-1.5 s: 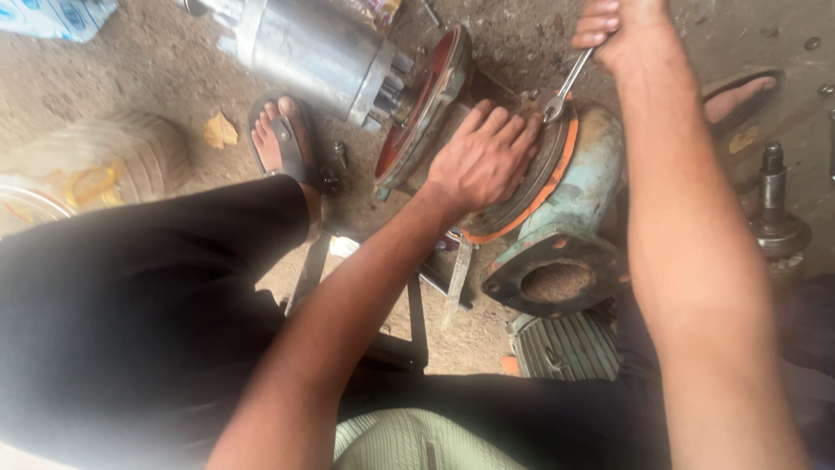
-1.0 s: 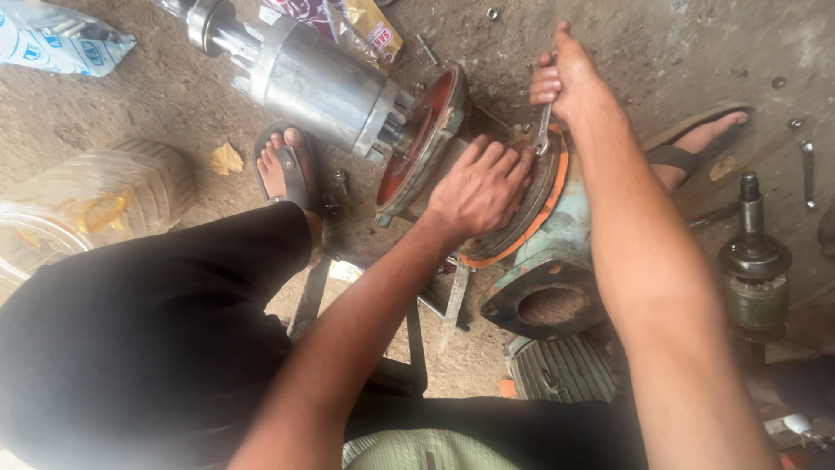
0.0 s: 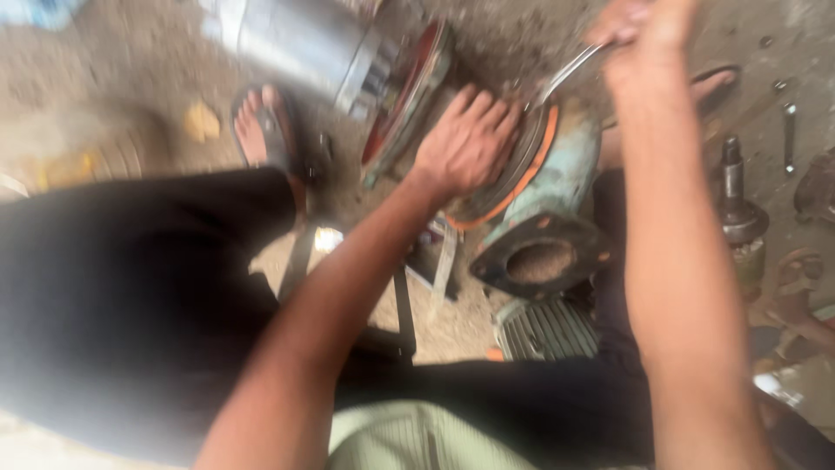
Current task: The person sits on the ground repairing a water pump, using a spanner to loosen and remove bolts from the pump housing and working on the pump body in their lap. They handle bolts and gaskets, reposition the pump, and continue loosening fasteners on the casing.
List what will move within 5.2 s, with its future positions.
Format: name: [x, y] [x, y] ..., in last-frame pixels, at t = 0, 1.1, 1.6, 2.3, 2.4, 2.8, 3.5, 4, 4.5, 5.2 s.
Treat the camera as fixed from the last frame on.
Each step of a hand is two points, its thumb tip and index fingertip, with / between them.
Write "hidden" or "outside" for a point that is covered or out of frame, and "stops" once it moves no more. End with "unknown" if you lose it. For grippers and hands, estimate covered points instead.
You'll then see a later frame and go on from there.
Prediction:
silver open-ended spanner: [577, 64] [563, 106] [578, 50] [540, 66] [536, 72] [536, 73] [558, 105] [581, 57] [515, 83] [540, 81]
green water pump with silver rotor: [428, 120] [432, 120] [429, 122] [428, 120] [429, 120] [430, 122] [431, 119] [429, 122] [412, 127] [416, 120]
left hand: [513, 139]/[515, 100] [515, 138]/[517, 100] [512, 145]/[513, 108] [513, 143]/[512, 107] [513, 146]/[514, 108] [512, 153]/[514, 112] [515, 140]/[517, 105] [511, 146]/[513, 108] [495, 153]/[508, 112] [500, 132]/[510, 93]
right hand: outside [638, 44]/[610, 88] outside outside outside/[527, 5] outside/[521, 21] [629, 38]/[600, 99] outside outside/[518, 2] outside/[595, 5]

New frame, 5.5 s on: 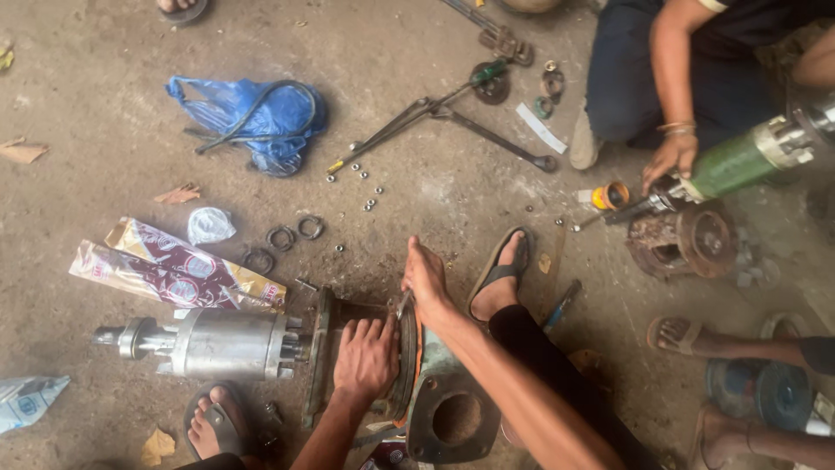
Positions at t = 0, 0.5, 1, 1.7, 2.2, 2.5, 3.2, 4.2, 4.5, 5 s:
silver open-ended spanner: [403, 299] [403, 301] [401, 300] [398, 300] [398, 302] [417, 279] [411, 279] [414, 271] [411, 272] [423, 282]
left hand: [395, 338]/[389, 314] [391, 336]/[389, 312] [390, 332]/[388, 310] [391, 334]/[388, 310] [392, 339]/[390, 312] [396, 351]/[392, 313] [405, 352]/[397, 319] [405, 350]/[397, 316] [408, 352]/[398, 317] [410, 354]/[400, 316]
right hand: [415, 241]/[414, 266] [407, 243]/[408, 267] [409, 239]/[409, 261] [399, 240]/[403, 264] [401, 235]/[406, 258] [419, 217]/[429, 236] [392, 223]/[394, 251] [396, 214]/[404, 233] [395, 218]/[401, 237] [414, 227]/[416, 235]

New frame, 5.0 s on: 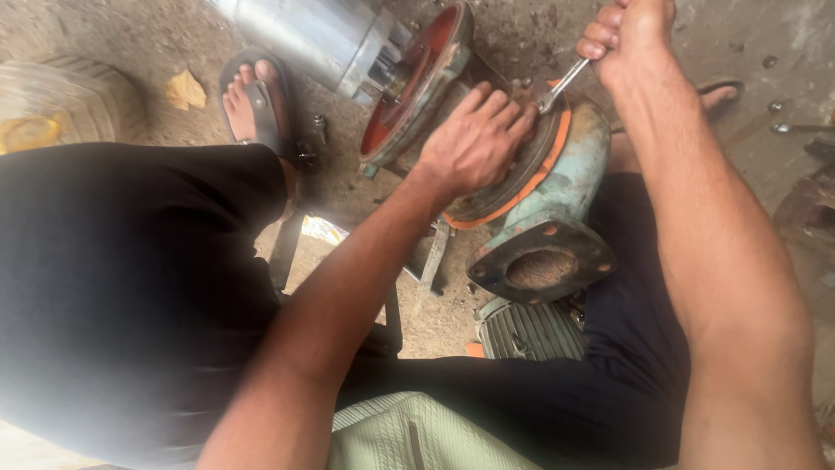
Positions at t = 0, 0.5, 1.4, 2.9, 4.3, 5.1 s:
silver open-ended spanner: [574, 73] [577, 90] [558, 120] [575, 110] [555, 119] [563, 111]
green water pump with silver rotor: [438, 111] [434, 111] [454, 103] [453, 103] [446, 105] [444, 105]
left hand: [509, 156]/[528, 102] [506, 161]/[528, 106] [518, 110]/[526, 71] [515, 124]/[516, 99] [508, 126]/[509, 101] [507, 127]/[512, 97]
right hand: outside outside/[655, 20] [664, 26]/[626, 67] outside/[647, 43] [637, 0]/[618, 50] outside/[629, 43]

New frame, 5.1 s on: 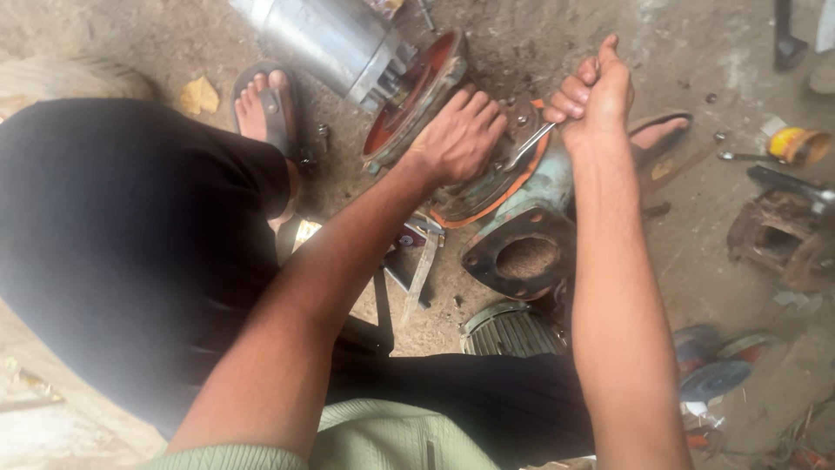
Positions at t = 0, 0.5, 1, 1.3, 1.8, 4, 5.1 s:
silver open-ended spanner: [539, 133] [532, 141] [540, 151] [541, 131] [541, 128] hidden [525, 257]
green water pump with silver rotor: [436, 123] [433, 120] [437, 122] [436, 117] [433, 116] [434, 117] [413, 191]
left hand: [491, 143]/[495, 118] [492, 146]/[495, 124] [495, 140]/[498, 115] [494, 141]/[498, 114] [491, 148]/[492, 128] [487, 151]/[497, 116] [498, 181]/[511, 160]
right hand: [615, 35]/[591, 78] [600, 48]/[580, 86] [632, 74]/[600, 113] [631, 28]/[594, 72] [603, 46]/[576, 84] unknown

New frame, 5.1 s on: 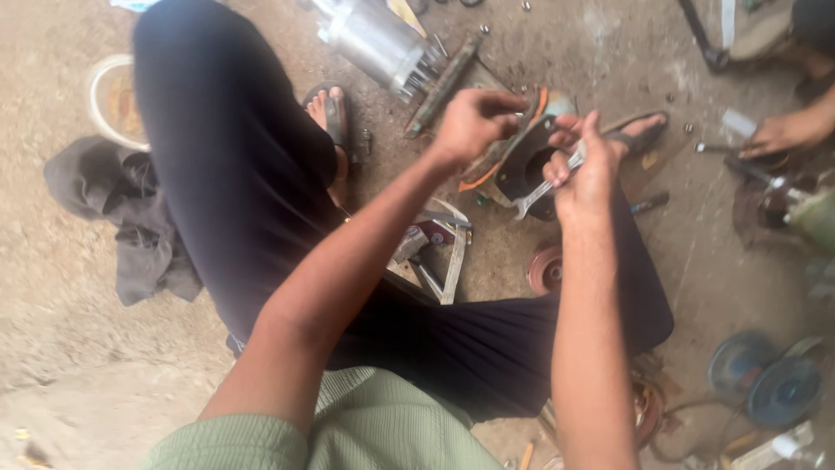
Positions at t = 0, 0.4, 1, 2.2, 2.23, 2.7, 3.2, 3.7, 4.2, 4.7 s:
silver open-ended spanner: [548, 184] [564, 217] [583, 220] [576, 206] [574, 206] [575, 203] stops
green water pump with silver rotor: [457, 98] [475, 123] [472, 96] stops
left hand: [515, 122]/[522, 106] [455, 156]/[462, 145] [451, 155]/[462, 150] [470, 160]/[468, 157] [470, 161]/[468, 157] [474, 157]/[466, 161] [469, 159]/[474, 152] [466, 157]/[470, 154] [459, 161]/[471, 153] [462, 175]/[471, 153]
right hand: [600, 116]/[565, 125] [650, 166]/[612, 170] [677, 190]/[635, 195] [668, 167]/[625, 176] [667, 166]/[624, 176] [665, 164]/[623, 172] [666, 166]/[623, 173] [668, 162]/[622, 173] [667, 160]/[620, 171] [661, 155]/[619, 161]

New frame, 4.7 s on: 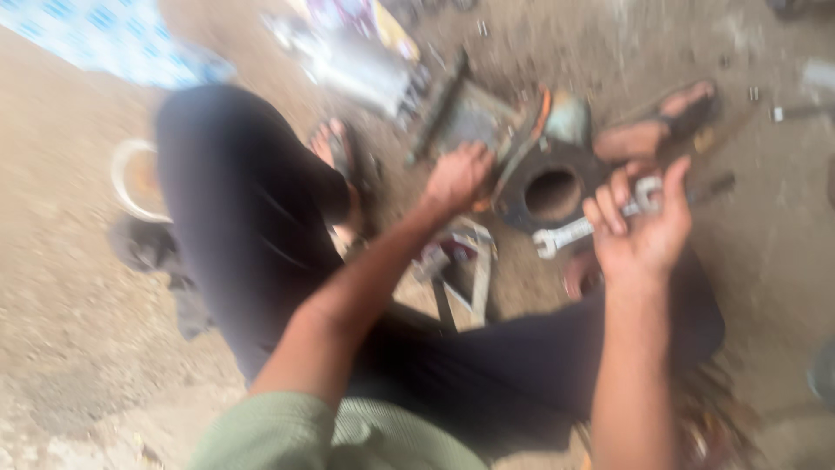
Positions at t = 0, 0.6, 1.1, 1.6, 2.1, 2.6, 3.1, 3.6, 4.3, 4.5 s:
silver open-ended spanner: [590, 223] [582, 218] [577, 207] [585, 198] [575, 163] [500, 178] [527, 174] [519, 206] [518, 194] [520, 192]
green water pump with silver rotor: [459, 120] [459, 120] [459, 120] [459, 120] [453, 114] [433, 111] [443, 114] stops
left hand: [478, 191]/[485, 168] [477, 173]/[480, 164] [475, 171]/[480, 157] [474, 173]/[484, 154] [484, 167]/[485, 176] [497, 157]/[500, 155] [508, 176]/[512, 177] [516, 178]/[506, 184] [510, 176]/[511, 182] [509, 177]/[509, 181]
right hand: [692, 165]/[639, 179] [676, 158]/[629, 165] [664, 145]/[623, 148] [661, 142]/[621, 145] [624, 124]/[599, 123] [509, 176]/[514, 189] [539, 172]/[545, 195] [505, 227]/[507, 251] [525, 213]/[524, 237] [532, 197]/[537, 225]

